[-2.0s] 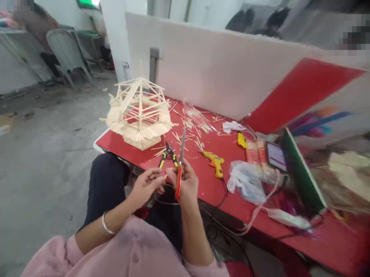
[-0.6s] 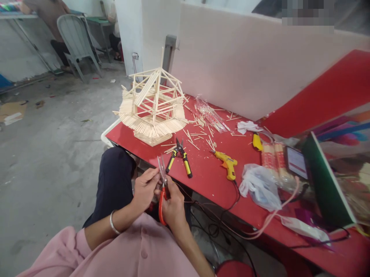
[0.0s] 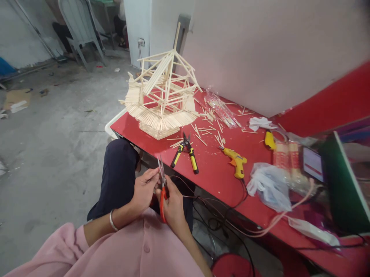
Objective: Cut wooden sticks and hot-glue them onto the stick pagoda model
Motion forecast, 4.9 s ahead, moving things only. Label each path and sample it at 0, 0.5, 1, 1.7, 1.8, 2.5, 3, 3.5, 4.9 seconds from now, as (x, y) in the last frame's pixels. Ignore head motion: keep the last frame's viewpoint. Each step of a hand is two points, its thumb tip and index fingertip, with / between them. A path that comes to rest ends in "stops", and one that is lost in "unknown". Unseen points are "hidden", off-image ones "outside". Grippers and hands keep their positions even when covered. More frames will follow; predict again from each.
scissors with red and yellow handles: (163, 189) (165, 188) (165, 187) (162, 184) (162, 184) (160, 187) (161, 185) (161, 184) (167, 182)
right hand: (157, 189)/(161, 174) (158, 189)/(162, 176) (160, 187)/(163, 174) (157, 185)/(165, 172) (157, 185)/(165, 171) (155, 186)/(158, 171) (158, 185)/(162, 170) (157, 184)/(161, 170) (166, 186)/(171, 169)

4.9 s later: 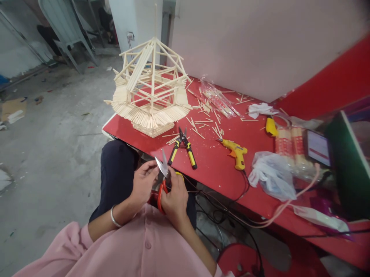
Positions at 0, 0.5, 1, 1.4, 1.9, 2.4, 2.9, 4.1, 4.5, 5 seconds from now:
scissors with red and yellow handles: (165, 181) (167, 180) (209, 172) (218, 164) (195, 172) (191, 170) (191, 172) (189, 171) stops
thin wooden stick: (157, 166) (158, 165) (173, 161) (179, 159) (182, 152) (178, 154) (177, 155) (178, 156) (178, 156) (181, 153)
left hand: (160, 167)/(159, 165) (162, 166)/(162, 164) (177, 162)/(176, 161) (184, 160)/(182, 160) (189, 154)/(186, 151) (187, 154)/(184, 153) (184, 155)/(182, 151) (185, 156)/(181, 154) (186, 158)/(180, 154) (185, 156)/(181, 151)
right hand: (165, 185)/(168, 167) (166, 184)/(170, 166) (196, 170)/(206, 161) (201, 162)/(213, 153) (179, 172)/(188, 158) (181, 176)/(188, 158) (180, 176)/(186, 159) (179, 172)/(184, 157) stops

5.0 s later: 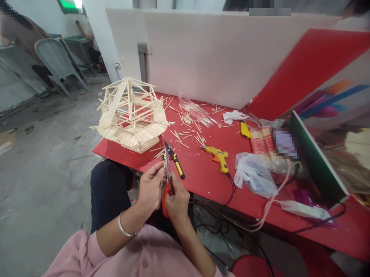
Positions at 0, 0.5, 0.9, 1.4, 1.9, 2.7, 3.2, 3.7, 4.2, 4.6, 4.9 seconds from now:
scissors with red and yellow handles: (167, 183) (171, 181) (169, 182) (168, 182) (168, 180) (189, 163) (186, 168) stops
yellow hot glue gun: (219, 156) (219, 156) (219, 156) (219, 156) (219, 156) (219, 156) (219, 156) (195, 130) (137, 68) (133, 61) (130, 63)
thin wooden stick: (164, 165) (160, 167) (161, 169) (162, 169) (161, 168) (166, 166) (131, 153) (98, 119) (111, 106) (112, 105) (112, 103)
left hand: (167, 168)/(164, 164) (167, 169)/(165, 164) (167, 171)/(166, 167) (168, 171)/(167, 170) (167, 169)/(165, 166) (166, 165)/(166, 167) (123, 153)/(128, 157) (95, 126)/(100, 133) (110, 118)/(105, 125) (112, 116)/(106, 120) (111, 116)/(107, 117)
right hand: (167, 184)/(169, 171) (170, 183)/(174, 168) (168, 184)/(172, 169) (168, 185)/(171, 171) (167, 183)/(171, 168) (190, 168)/(198, 160) (222, 160)/(221, 160) unknown

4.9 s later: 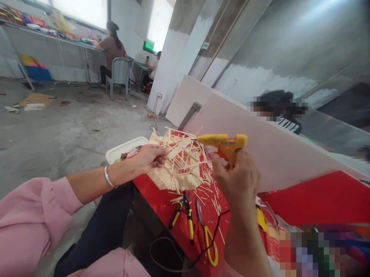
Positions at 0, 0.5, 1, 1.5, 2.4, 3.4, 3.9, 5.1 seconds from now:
yellow hot glue gun: (224, 144) (223, 143) (221, 141) (218, 142) (217, 142) (214, 139) stops
right hand: (215, 154)/(224, 153) (215, 153)/(225, 149) (214, 151)/(224, 146) (213, 152)/(222, 146) (211, 151)/(222, 147) (208, 148)/(223, 143) (210, 148)/(222, 142) (212, 149)/(223, 145)

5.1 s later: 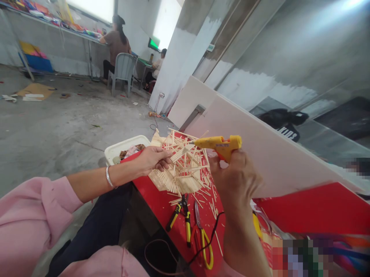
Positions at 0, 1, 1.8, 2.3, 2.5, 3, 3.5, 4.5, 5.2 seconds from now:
yellow hot glue gun: (220, 145) (216, 146) (201, 154) (202, 151) (202, 148) (206, 150) (217, 154) (222, 156) (219, 157)
thin wooden stick: (180, 150) (179, 151) (175, 156) (176, 153) (176, 154) (178, 152) (182, 152) stops
right hand: (218, 154)/(228, 150) (215, 155)/(226, 149) (206, 163)/(212, 158) (207, 160)/(214, 155) (207, 157)/(213, 151) (209, 159)/(218, 153) (217, 163)/(229, 158) (219, 165)/(231, 162) (218, 166)/(229, 162)

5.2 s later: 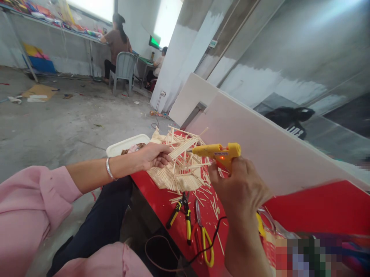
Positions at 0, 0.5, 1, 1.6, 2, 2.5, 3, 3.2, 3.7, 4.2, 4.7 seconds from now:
yellow hot glue gun: (219, 153) (220, 155) (240, 187) (240, 248) (240, 244) (240, 244) (240, 244) (240, 244) (252, 242) (265, 240) (246, 192)
thin wooden stick: (220, 241) (220, 241) (220, 241) (220, 241) (220, 241) (220, 241) (223, 229) (210, 211) (176, 196) (169, 153) (177, 149)
left hand: (172, 150)/(172, 155) (171, 149)/(170, 154) (162, 156)/(163, 159) (206, 259)/(190, 258) (193, 243)/(192, 248) outside outside (205, 236)/(196, 240) (181, 196)/(178, 198) (166, 160)/(158, 165) (171, 152)/(164, 159)
right hand: (217, 163)/(229, 158) (217, 163)/(228, 161) (227, 194)/(241, 207) (238, 258)/(235, 257) (234, 250)/(233, 244) unknown

